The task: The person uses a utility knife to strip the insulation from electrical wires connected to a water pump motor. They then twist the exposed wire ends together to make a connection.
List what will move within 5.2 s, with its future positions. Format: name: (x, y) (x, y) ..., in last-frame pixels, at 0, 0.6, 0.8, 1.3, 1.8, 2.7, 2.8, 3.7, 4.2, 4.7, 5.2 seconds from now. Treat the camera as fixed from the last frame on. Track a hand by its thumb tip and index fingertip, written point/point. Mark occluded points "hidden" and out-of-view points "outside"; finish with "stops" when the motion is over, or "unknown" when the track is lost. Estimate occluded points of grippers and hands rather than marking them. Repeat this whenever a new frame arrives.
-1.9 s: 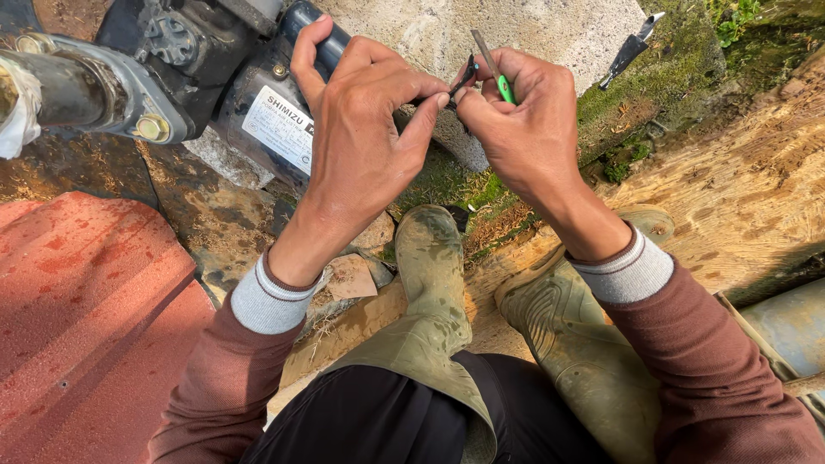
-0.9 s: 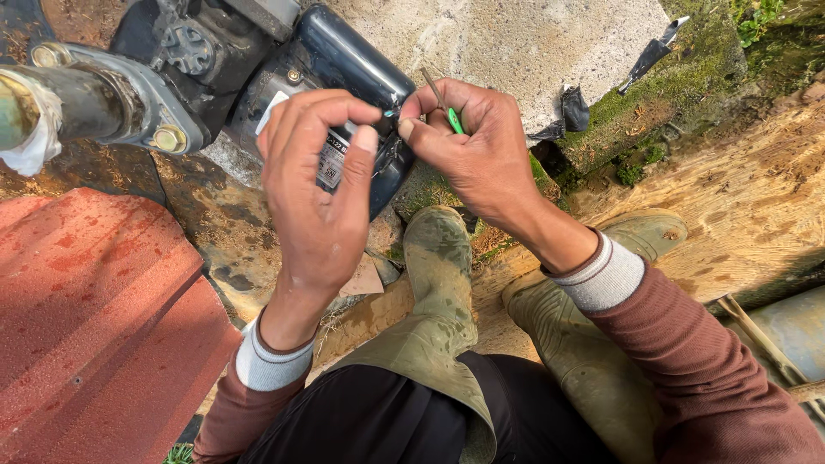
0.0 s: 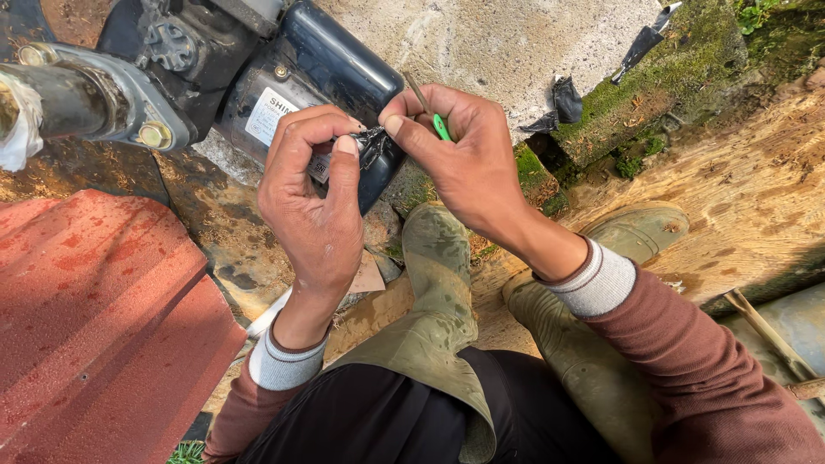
green-handled utility knife: (431, 112) (446, 133) (448, 136) (457, 116) (473, 126) (487, 136) (465, 146) (431, 163) (484, 129) (446, 130) (462, 126)
pump motor wires: (370, 137) (385, 136) (394, 123) (404, 124) (411, 136) (411, 136) (412, 137) (411, 140) (415, 139) (412, 138) (417, 134)
left hand: (348, 139)/(351, 138) (373, 145)/(371, 134) (387, 142)/(378, 131) (405, 148)/(391, 146) (410, 158)/(393, 157) (420, 164)/(406, 157) (421, 165)/(405, 158) (414, 162)/(400, 156) (418, 165)/(405, 159) (416, 158)/(399, 154) (417, 166)/(400, 147)
right hand: (392, 122)/(386, 122) (389, 150)/(394, 123) (403, 135)/(406, 122) (419, 124)/(410, 128) (433, 136)/(424, 138) (478, 152)/(458, 132) (462, 157)/(450, 138) (452, 167)/(448, 166) (440, 135)/(456, 128) (425, 130)/(428, 155) (434, 134)/(435, 150)

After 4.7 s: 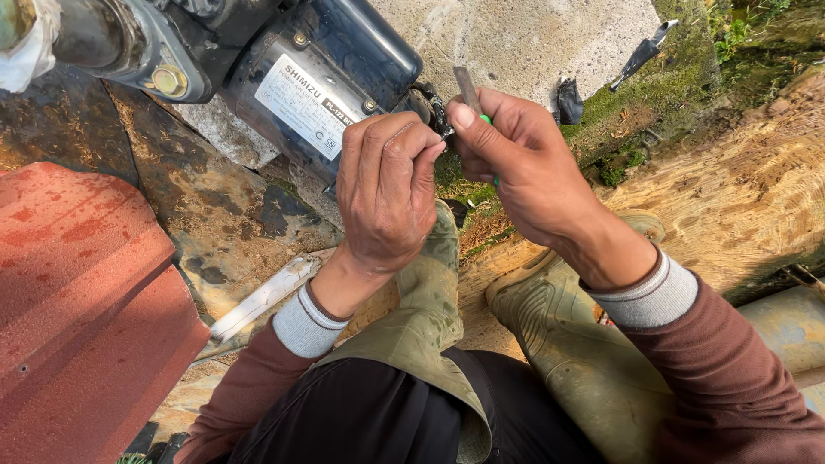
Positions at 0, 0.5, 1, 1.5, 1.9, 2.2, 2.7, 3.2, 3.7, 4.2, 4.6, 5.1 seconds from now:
green-handled utility knife: (477, 111) (489, 110) (517, 125) (488, 114) (481, 101) (496, 89) (495, 117) (480, 111) (482, 106) (481, 116) (482, 118) (478, 123)
left hand: (442, 138)/(428, 131) (440, 147)/(427, 125) (454, 139)/(444, 132) (452, 141)/(441, 136) (438, 144)/(433, 141) (437, 146)/(432, 148) (454, 150)/(438, 144) (444, 164)/(433, 160) (438, 168)/(430, 161) (428, 175)/(428, 166) (415, 172)/(429, 155) (437, 162)/(424, 145)
right hand: (457, 109)/(454, 136) (463, 114)/(457, 133) (461, 139)/(475, 128) (464, 126)/(468, 128) (457, 115)/(454, 118) (481, 103)/(460, 109) (457, 137)/(458, 137) (444, 130)/(451, 131) (445, 118)/(450, 119) (455, 132)/(453, 142) (458, 134)/(452, 137) (445, 138)/(442, 146)

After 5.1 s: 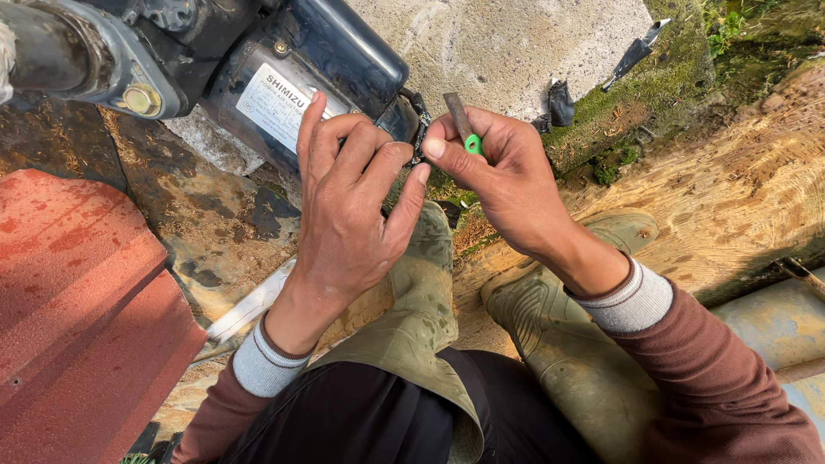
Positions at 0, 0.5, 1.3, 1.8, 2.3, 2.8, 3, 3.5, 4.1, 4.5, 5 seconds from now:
green-handled utility knife: (465, 130) (463, 127) (445, 139) (436, 154) (454, 85) (482, 99) (584, 30) (475, 112) (466, 125) (453, 108) (474, 109)
left hand: (424, 171)/(411, 154) (414, 165)/(411, 154) (421, 168)/(407, 165) (411, 171)/(404, 169) (406, 171)/(399, 169) (413, 173)/(410, 165) (416, 175)/(410, 167) (426, 168)/(406, 124) (418, 158)/(405, 155) stops
right hand: (432, 146)/(430, 154) (431, 139)/(433, 146) (422, 150)/(440, 154) (413, 146)/(423, 149) (429, 70)/(445, 89) (449, 87)/(465, 119) (561, 29)/(522, 49) (433, 110)/(446, 110) (425, 116)/(438, 120) (416, 88)/(436, 106) (440, 87)/(434, 96)

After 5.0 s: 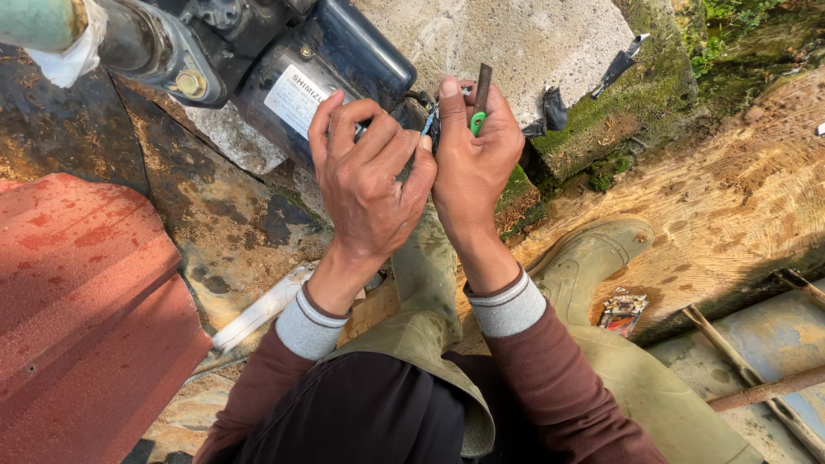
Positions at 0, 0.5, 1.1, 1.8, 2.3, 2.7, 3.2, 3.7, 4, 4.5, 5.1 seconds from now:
green-handled utility knife: (480, 106) (504, 92) (479, 111) (474, 113) (480, 103) (488, 97) (478, 104) (466, 98) (495, 92) stops
pump motor wires: (429, 120) (434, 125) (425, 123) (417, 111) (425, 101) (425, 102) (419, 104) (423, 102) (427, 89) stops
left hand: (426, 144)/(418, 145) (425, 150)/(418, 143) (422, 138)/(414, 129) (417, 118)/(414, 111) (422, 106)/(414, 99) (422, 109)/(416, 102) (420, 110)/(409, 106) (416, 104)/(410, 104) (421, 94)/(410, 99) (438, 95)/(425, 85) (423, 90)/(410, 87)
right hand: (450, 85)/(444, 96) (482, 81)/(467, 98) (439, 121)/(435, 105) (430, 110)/(430, 98) (439, 103)/(444, 96) (439, 106)/(446, 99) (435, 105)/(440, 99) (433, 88)/(438, 79) (443, 94)/(449, 72) (445, 83)/(445, 73) (447, 86)/(456, 72)

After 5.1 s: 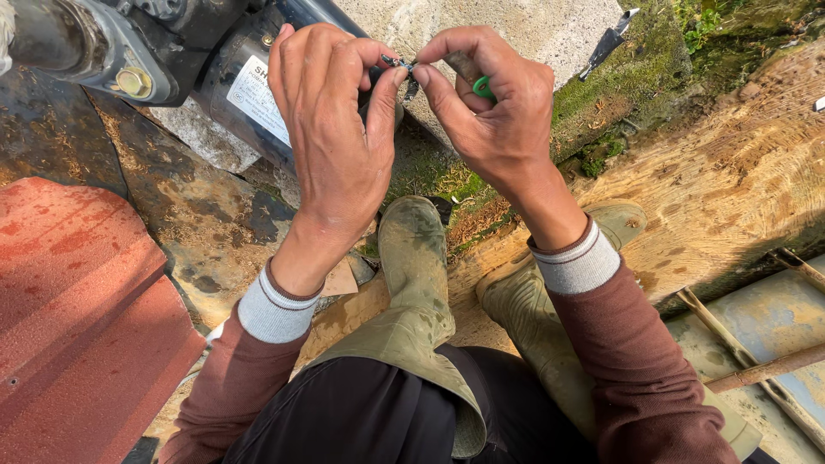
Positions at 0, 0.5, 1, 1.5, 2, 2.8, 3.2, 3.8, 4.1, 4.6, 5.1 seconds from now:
green-handled utility knife: (474, 77) (439, 92) (449, 87) (489, 68) (473, 69) (473, 51) (470, 61) (466, 80) (466, 78) (478, 74) (810, 40)
pump motor wires: (405, 68) (402, 71) (388, 38) (411, 60) (404, 57) (404, 58) (410, 100) (415, 114) (415, 115) (406, 109) (455, 141)
left hand: (396, 74)/(381, 71) (408, 74)/(385, 74) (368, 47)/(372, 33) (400, 68)/(410, 48) (397, 58)/(384, 51) (389, 65)/(375, 56) (400, 117)/(391, 89) (405, 147)/(398, 149) (402, 145)/(395, 152) (401, 138)/(387, 146) (455, 164)/(444, 158)
right hand: (424, 68)/(432, 52) (418, 82)/(422, 60) (428, 83)/(428, 75) (436, 55)/(433, 45) (421, 74)/(424, 69) (415, 66)/(423, 40) (413, 91)/(430, 84) (410, 79)/(428, 94) (414, 79)/(425, 97) (432, 83)/(444, 105) (759, 69)/(753, 68)

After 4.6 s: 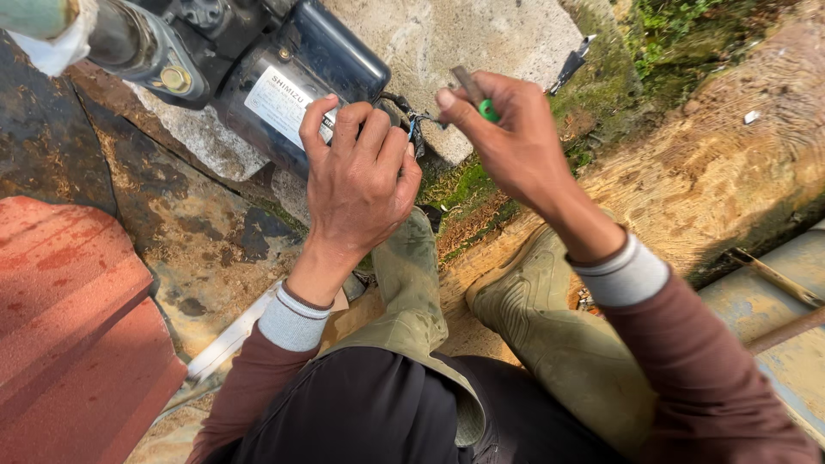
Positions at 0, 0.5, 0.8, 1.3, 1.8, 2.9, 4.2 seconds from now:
green-handled utility knife: (477, 97) (730, 80) (576, 131) (466, 74) (455, 92) (451, 104) (431, 138)
pump motor wires: (414, 122) (453, 154) (492, 161) (402, 85) (417, 115) (418, 126) (401, 121)
left hand: (409, 148)/(396, 154) (453, 174)/(443, 169) (481, 180)/(476, 172) (381, 111)/(377, 92) (327, 168)/(327, 134) (418, 138)/(402, 112) (402, 143)/(389, 144)
right hand: (438, 102)/(446, 121) (696, 99)/(692, 100) (544, 158)/(535, 151) (420, 100)/(413, 66) (436, 117)/(423, 100) (426, 115)/(421, 121) (416, 131)/(423, 143)

